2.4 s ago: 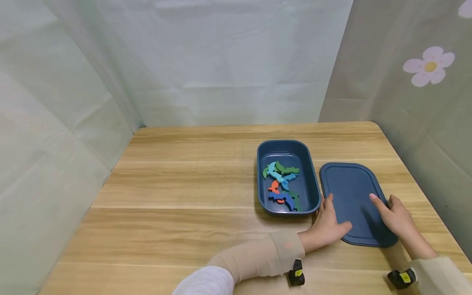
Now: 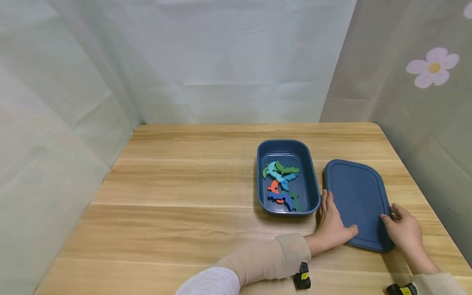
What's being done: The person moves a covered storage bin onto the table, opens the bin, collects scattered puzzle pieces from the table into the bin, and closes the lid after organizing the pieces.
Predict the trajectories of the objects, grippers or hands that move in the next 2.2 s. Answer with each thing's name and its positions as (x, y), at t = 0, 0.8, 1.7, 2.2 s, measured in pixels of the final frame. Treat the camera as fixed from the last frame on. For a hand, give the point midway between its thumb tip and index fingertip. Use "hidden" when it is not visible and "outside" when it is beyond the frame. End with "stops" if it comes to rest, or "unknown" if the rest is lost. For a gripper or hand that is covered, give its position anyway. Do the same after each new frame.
dark blue plastic bin lid: (358, 205) (363, 196) (342, 185) hidden
left hand: (337, 208) (343, 204) (321, 190) unknown
right hand: (383, 209) (389, 206) (366, 193) unknown

